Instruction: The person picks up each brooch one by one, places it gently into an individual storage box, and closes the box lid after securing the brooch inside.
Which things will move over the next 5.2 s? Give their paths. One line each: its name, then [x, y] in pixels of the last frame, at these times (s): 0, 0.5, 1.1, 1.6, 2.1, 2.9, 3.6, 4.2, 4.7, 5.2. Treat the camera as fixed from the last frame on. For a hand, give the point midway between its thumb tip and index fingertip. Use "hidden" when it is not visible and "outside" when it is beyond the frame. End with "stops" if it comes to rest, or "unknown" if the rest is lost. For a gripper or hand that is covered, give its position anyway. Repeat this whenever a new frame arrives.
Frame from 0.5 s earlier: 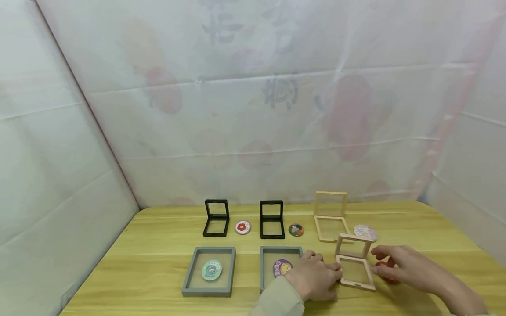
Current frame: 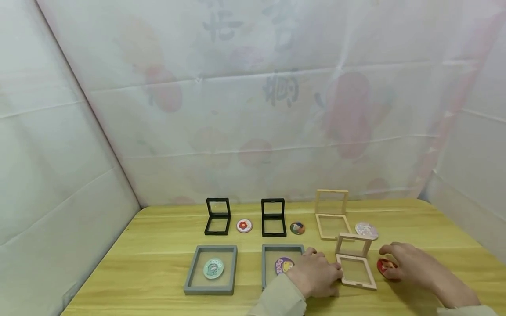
red round brooch with gold pattern: [387, 267] [387, 266] [386, 266] [383, 264] [379, 263] [371, 261] [363, 264] [356, 266] stops
right hand: [389, 268] [389, 273] [389, 273] [385, 270] [380, 269] [372, 272] [364, 271] [358, 275] [359, 279] [359, 279]

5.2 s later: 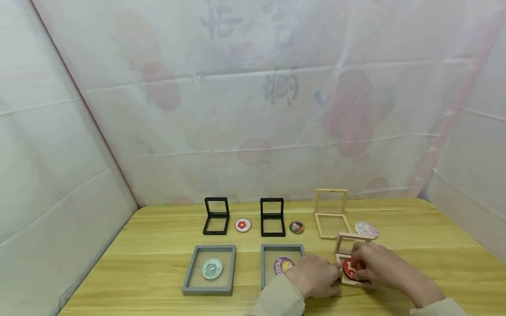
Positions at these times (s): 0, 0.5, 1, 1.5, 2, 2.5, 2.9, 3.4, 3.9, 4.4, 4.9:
left hand: [346, 293] [342, 281] [343, 264] [342, 252] [344, 252] [345, 254] [347, 254] [348, 244] [351, 246] [352, 248] [350, 259]
right hand: [359, 279] [367, 271] [375, 256] [376, 238] [369, 237] [367, 239] [363, 239] [362, 241] [365, 247] [368, 252] [369, 259]

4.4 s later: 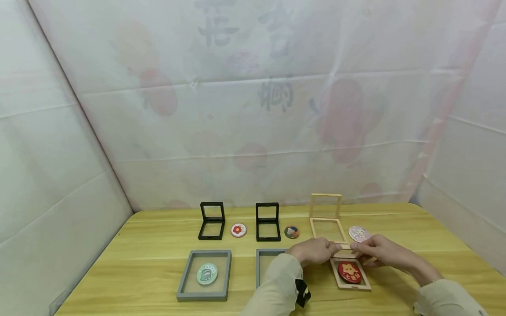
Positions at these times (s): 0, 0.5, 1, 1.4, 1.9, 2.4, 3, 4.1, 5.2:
left hand: [346, 252] [344, 263] [346, 271] [346, 276] [346, 280] [346, 281] [343, 283] [343, 282] [346, 288]
right hand: [361, 255] [363, 263] [365, 273] [364, 276] [362, 276] [363, 277] [361, 277] [358, 278] [360, 283]

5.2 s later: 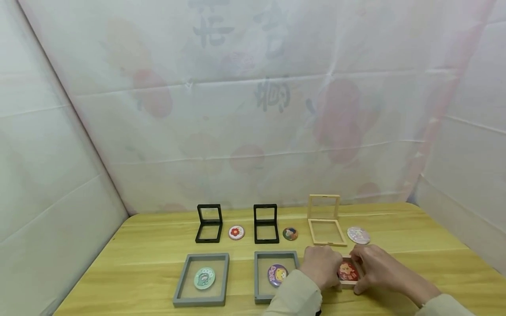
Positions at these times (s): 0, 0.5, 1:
left hand: [345, 290] [345, 289] [340, 266]

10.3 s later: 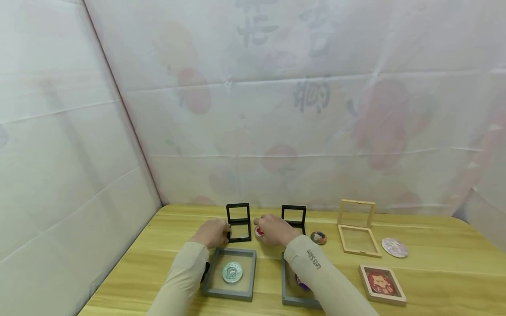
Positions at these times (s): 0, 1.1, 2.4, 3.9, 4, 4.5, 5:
white round brooch with red flower: [259, 232] [255, 231] [244, 232] stops
left hand: [227, 244] [233, 245] [231, 245] [233, 232] [232, 231] [228, 225] [227, 219]
right hand: [259, 232] [259, 237] [250, 237] [254, 228] [254, 228] [257, 226] [257, 224]

